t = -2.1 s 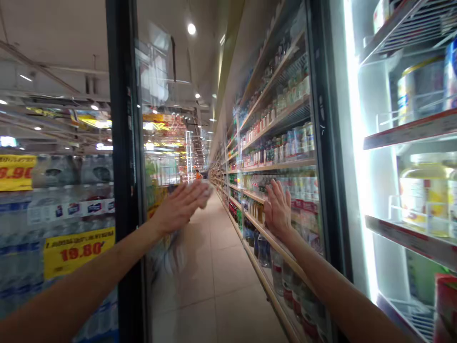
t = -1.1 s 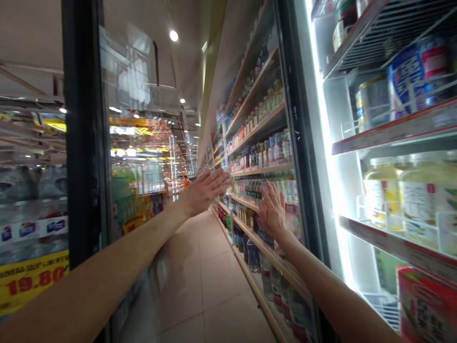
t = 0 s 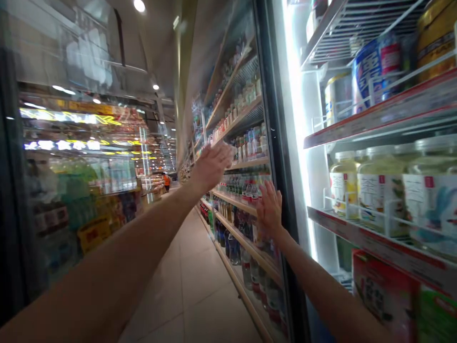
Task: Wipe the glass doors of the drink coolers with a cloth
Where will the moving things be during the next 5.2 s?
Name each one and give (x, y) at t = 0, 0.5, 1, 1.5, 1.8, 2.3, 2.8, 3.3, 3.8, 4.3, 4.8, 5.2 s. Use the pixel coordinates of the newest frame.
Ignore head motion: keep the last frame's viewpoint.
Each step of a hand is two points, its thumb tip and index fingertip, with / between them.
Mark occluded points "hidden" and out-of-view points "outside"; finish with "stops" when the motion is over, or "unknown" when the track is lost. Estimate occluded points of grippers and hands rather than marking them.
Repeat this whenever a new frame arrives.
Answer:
small white cloth: (226, 152) (238, 172) (263, 171) (252, 159) (191, 147) (187, 158) (182, 166) (182, 184) (188, 181) (164, 177) (124, 179) (133, 182)
left hand: (228, 166)/(236, 156) (238, 191)/(241, 173) (162, 182)/(150, 152) (159, 184)/(151, 157) (158, 185)/(151, 158) (158, 185)/(150, 160) (158, 186)/(151, 161) (158, 192)/(151, 166) (149, 201)/(146, 174) (129, 210)/(120, 180) (87, 221)/(70, 188) (89, 221)/(61, 189)
right hand: (259, 201)/(258, 185) (240, 189)/(241, 171) (260, 172)/(265, 159) (248, 158)/(255, 145) (189, 164)/(184, 146) (190, 173)/(182, 156) (186, 181)/(177, 164) (187, 201)/(175, 184) (190, 197)/(179, 181) (167, 196)/(152, 179) (129, 199)/(111, 182) (139, 204)/(119, 185)

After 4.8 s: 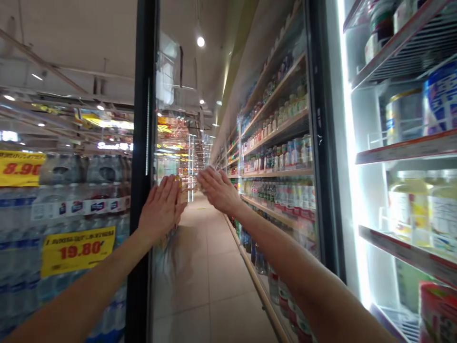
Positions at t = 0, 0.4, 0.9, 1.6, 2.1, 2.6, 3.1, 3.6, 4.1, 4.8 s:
small white cloth: (204, 176) (209, 179) (246, 188) (285, 199) (291, 214) (303, 221) (298, 219) (278, 220) (257, 237) (299, 227)
left hand: (185, 202)/(179, 179) (186, 202)/(177, 179) (209, 223)/(206, 203) (212, 223)/(207, 204) (211, 225)/(207, 207) (211, 229)/(206, 212) unknown
right hand: (206, 191)/(197, 177) (211, 195)/(202, 180) (241, 202)/(240, 185) (274, 212)/(278, 196) (281, 226)/(285, 210) (290, 231)/(297, 216) (289, 231)/(296, 216) (274, 235)/(277, 218) (259, 252)/(252, 236) (288, 238)/(295, 222)

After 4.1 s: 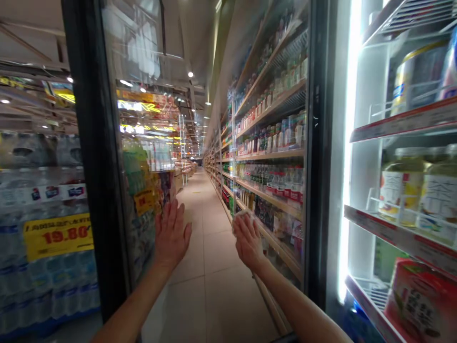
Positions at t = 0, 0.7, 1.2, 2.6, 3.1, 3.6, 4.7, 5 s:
small white cloth: (241, 220) (285, 210) (258, 197) (179, 195) (140, 200) (154, 191) (198, 160) (196, 163)
left hand: (189, 223)/(183, 205) (186, 240)/(184, 222) (186, 239)/(183, 224) (139, 259)/(133, 238) (118, 255)/(107, 232) (133, 225)/(120, 200) (200, 170)/(200, 156) (198, 176)/(199, 159)
right hand: (243, 235)/(236, 220) (273, 220)/(281, 205) (247, 213)/(250, 196) (178, 221)/(165, 207) (138, 231)/(124, 220) (155, 207)/(135, 198) (245, 181)/(250, 162) (248, 185)/(249, 169)

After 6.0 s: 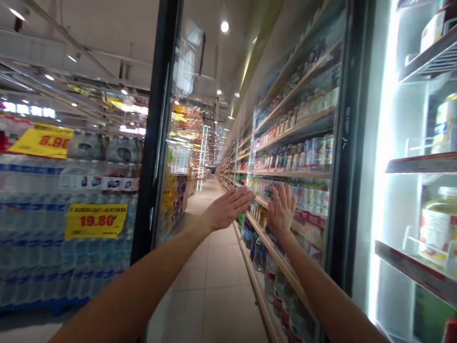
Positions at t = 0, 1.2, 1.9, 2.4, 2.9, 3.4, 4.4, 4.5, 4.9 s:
small white cloth: (246, 194) (197, 152) (241, 192) (231, 168) (211, 157) (224, 170) (287, 176) (256, 179) (275, 176)
left hand: (237, 202)/(249, 192) (209, 172)/(208, 152) (233, 203)/(247, 195) (231, 185)/(239, 170) (220, 178)/(224, 161) (228, 187)/(232, 170) (222, 205)/(212, 177) stops
right hand: (270, 202)/(272, 187) (270, 202)/(272, 187) (270, 202)/(271, 187) (270, 202)/(271, 187) (271, 202)/(271, 187) (271, 202)/(272, 187) (275, 188)/(279, 173) (250, 193)/(248, 178) (264, 191)/(265, 176)

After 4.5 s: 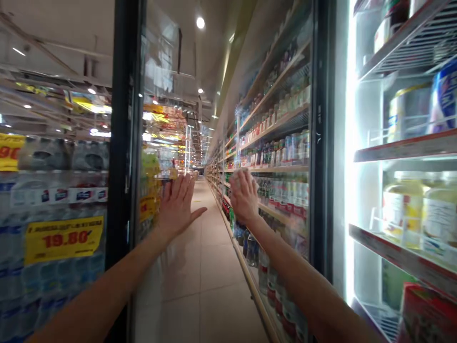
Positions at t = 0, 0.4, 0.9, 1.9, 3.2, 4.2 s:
small white cloth: (239, 178) (257, 174) (228, 183) (244, 188) (257, 190) (288, 164)
right hand: (235, 193)/(231, 178) (248, 189)/(248, 174) (226, 199)/(222, 185) (244, 206)/(237, 194) (259, 203)/(254, 188) (280, 174)/(286, 158)

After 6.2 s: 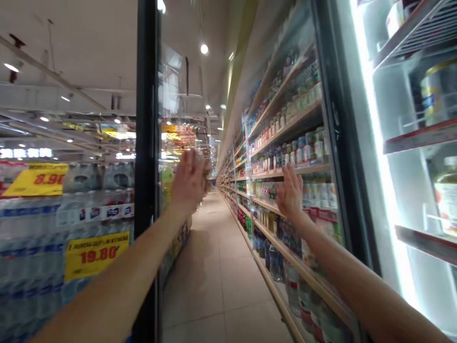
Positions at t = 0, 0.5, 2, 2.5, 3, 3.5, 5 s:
small white cloth: (199, 162) (227, 205) (197, 212) (223, 259) (222, 263) (200, 215) (216, 228)
left hand: (204, 176)/(207, 161) (226, 218)/(238, 208) (201, 240)/(212, 224) (211, 269)/(229, 259) (213, 277)/(229, 267) (206, 244)/(218, 231) (213, 248)/(223, 233)
right hand: (276, 183)/(279, 164) (275, 193)/(273, 178) (278, 195)/(273, 182) stops

